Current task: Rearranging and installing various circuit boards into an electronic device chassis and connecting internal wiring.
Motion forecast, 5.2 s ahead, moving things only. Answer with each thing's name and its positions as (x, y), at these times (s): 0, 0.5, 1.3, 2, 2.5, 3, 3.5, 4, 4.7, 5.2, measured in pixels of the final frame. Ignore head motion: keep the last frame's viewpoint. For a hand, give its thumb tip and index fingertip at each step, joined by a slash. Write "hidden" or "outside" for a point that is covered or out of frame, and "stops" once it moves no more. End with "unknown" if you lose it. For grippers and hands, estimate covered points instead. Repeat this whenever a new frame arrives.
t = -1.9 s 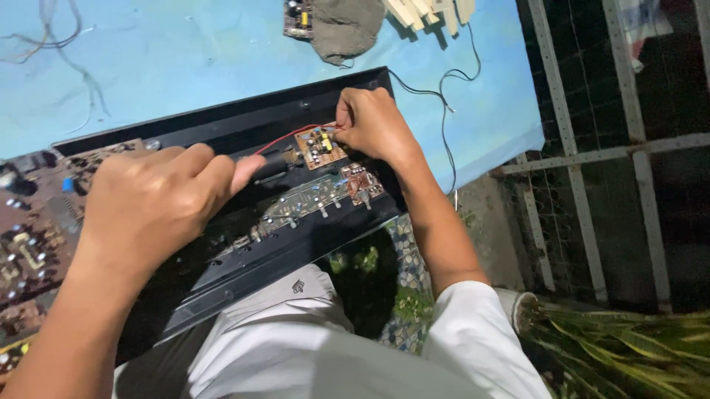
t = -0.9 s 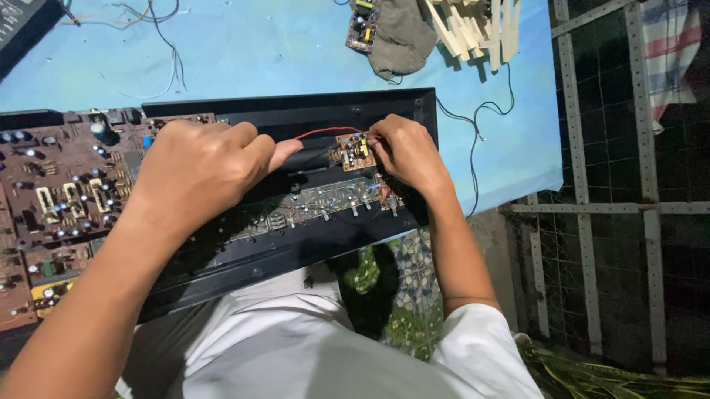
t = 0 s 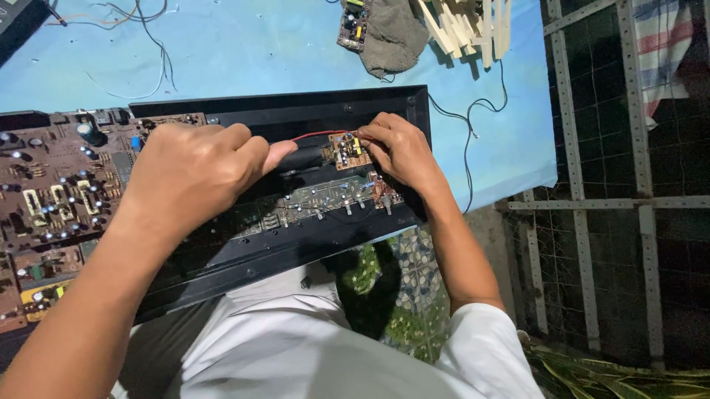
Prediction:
thin red wire: (311, 135) (309, 134) (309, 132) (275, 165) (249, 152) (228, 159) (273, 82) (269, 69) stops
left hand: (282, 137)/(231, 164) (280, 141)/(228, 168) (278, 143)/(224, 172) (271, 166)/(246, 173) (210, 171)/(184, 181) (200, 183)/(190, 190) (143, 173)/(130, 195) (98, 171)/(70, 141) (133, 183)/(104, 125) (131, 182)/(102, 125)
right hand: (366, 144)/(361, 135) (367, 148)/(361, 136) (363, 144)/(361, 138) (282, 169)/(270, 151) (287, 137)/(278, 134) (239, 168)/(219, 141) (210, 139)/(206, 139) (205, 120)/(207, 117) (205, 127)/(201, 119) (199, 125)/(197, 115)

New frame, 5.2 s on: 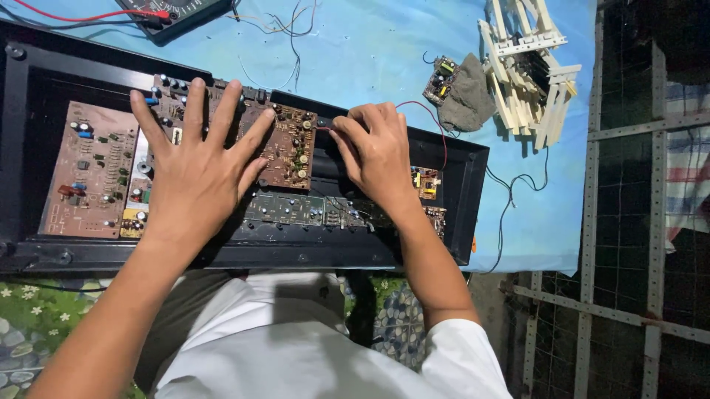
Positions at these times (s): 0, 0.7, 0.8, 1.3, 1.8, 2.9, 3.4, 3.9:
left hand: (268, 157)/(266, 108) (267, 158)/(268, 109) (267, 159)/(268, 109) (263, 161)/(270, 110) (265, 163)/(269, 111) (270, 167)/(277, 123) stops
right hand: (333, 129)/(336, 121) (330, 132)/(334, 127) (329, 133)/(332, 126) (327, 128)/(330, 123) (326, 134)/(327, 128) stops

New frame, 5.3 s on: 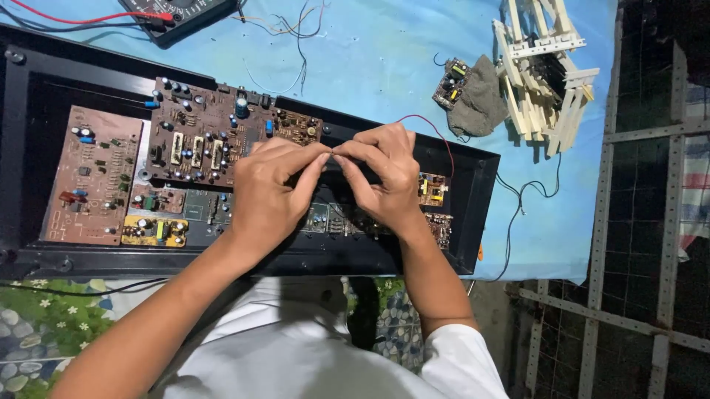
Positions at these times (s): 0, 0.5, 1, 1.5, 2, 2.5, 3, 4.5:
left hand: (321, 157)/(331, 154) (316, 156)/(328, 154) (309, 160)/(324, 156) (277, 146)/(286, 136) (293, 147)/(297, 137) (282, 152)/(296, 140) (281, 152)/(297, 141) (276, 156)/(299, 142)
right hand: (338, 150)/(336, 147) (336, 154)/(336, 149) (332, 156)/(331, 152) (335, 138)/(333, 133) (330, 135)/(330, 131) (330, 133)/(329, 129) (330, 134)/(329, 130) (332, 135)/(322, 131)

